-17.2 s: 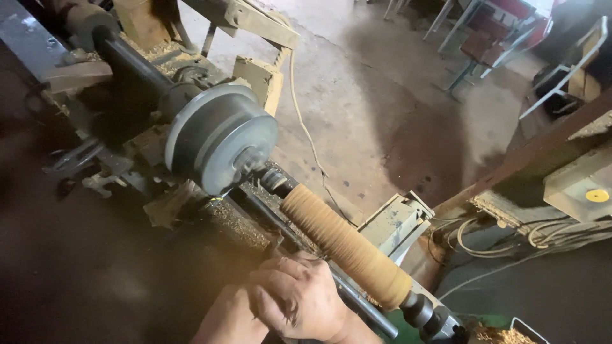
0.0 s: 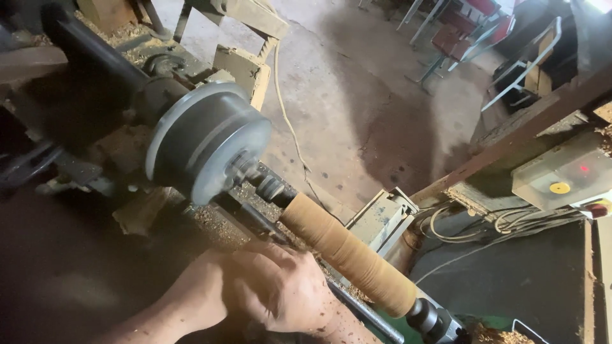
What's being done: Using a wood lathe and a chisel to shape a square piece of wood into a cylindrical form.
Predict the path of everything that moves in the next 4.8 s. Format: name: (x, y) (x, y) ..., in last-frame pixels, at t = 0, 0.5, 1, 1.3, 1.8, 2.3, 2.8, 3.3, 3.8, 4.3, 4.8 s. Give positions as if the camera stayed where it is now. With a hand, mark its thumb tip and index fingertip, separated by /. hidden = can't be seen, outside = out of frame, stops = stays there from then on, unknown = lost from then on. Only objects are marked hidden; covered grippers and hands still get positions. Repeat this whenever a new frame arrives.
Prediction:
wood-handled chisel: hidden hidden (162, 304) outside (216, 322) (257, 273) (257, 275) (264, 279) (268, 283) (274, 290) (285, 300)
right hand: (240, 278)/(227, 254) (242, 295)/(228, 299) (281, 323)/outside outside outside/(203, 301) (237, 291)/(238, 277) (237, 288)/(234, 275) (245, 293)/(243, 282) (249, 297)/(247, 294) (258, 307)/(275, 266) (266, 319)/(275, 278)

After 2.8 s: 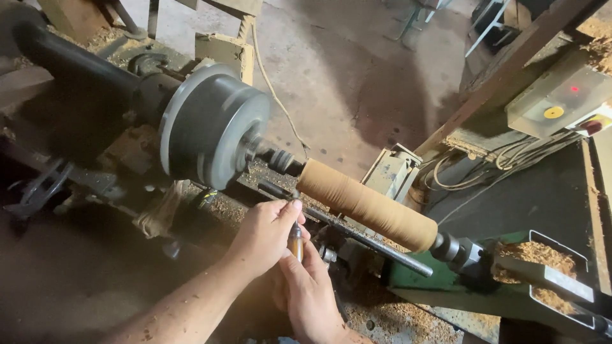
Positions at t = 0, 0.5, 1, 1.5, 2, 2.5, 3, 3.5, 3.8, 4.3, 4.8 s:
wood-handled chisel: (295, 235) (302, 237) (307, 241) (313, 246) (326, 252) (338, 258) (350, 264) (362, 269) (366, 271) (370, 275) (382, 279)
left hand: (297, 201)/(301, 227) (305, 206)/(309, 232) (310, 211)/(314, 235) (316, 216)/(321, 237) (327, 220)/(330, 246) (341, 225)/(344, 251) (353, 233)/(359, 258) (368, 240)/(372, 266) (370, 240)/(376, 266) (376, 243)/(380, 267) (382, 253)/(389, 272)
right hand: (281, 249)/(274, 240) (289, 252)/(283, 244) (293, 255)/(290, 254) (304, 261)/(309, 225) (314, 269)/(312, 236) (326, 276)/(329, 237) (338, 281)/(341, 241) (350, 287)/(354, 247) (354, 289)/(356, 248) (357, 292)/(355, 258) (373, 297)/(365, 257)

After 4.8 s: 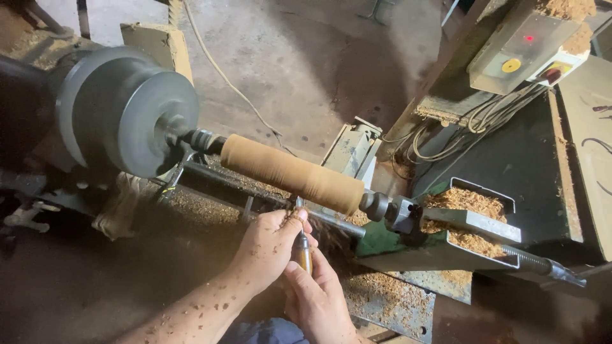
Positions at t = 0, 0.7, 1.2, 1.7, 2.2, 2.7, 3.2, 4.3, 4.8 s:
wood-handled chisel: (302, 243) (315, 247) (324, 250) (331, 253) (341, 258) (348, 261) (356, 262) (362, 268) (270, 236)
left hand: (299, 216)/(309, 234) (315, 214)/(324, 238) (325, 219)/(332, 244) (333, 222)/(340, 247) (341, 226)/(348, 251) (351, 228)/(355, 251) (359, 231)/(362, 254) (365, 231)/(345, 262) (265, 205)/(280, 219)
right hand: (290, 261)/(291, 224) (301, 267)/(303, 231) (310, 269)/(304, 250) (317, 273)/(312, 252) (324, 276)/(323, 276) (332, 280)/(334, 279) (340, 280)/(342, 281) (345, 286)/(346, 289) (254, 255)/(251, 235)

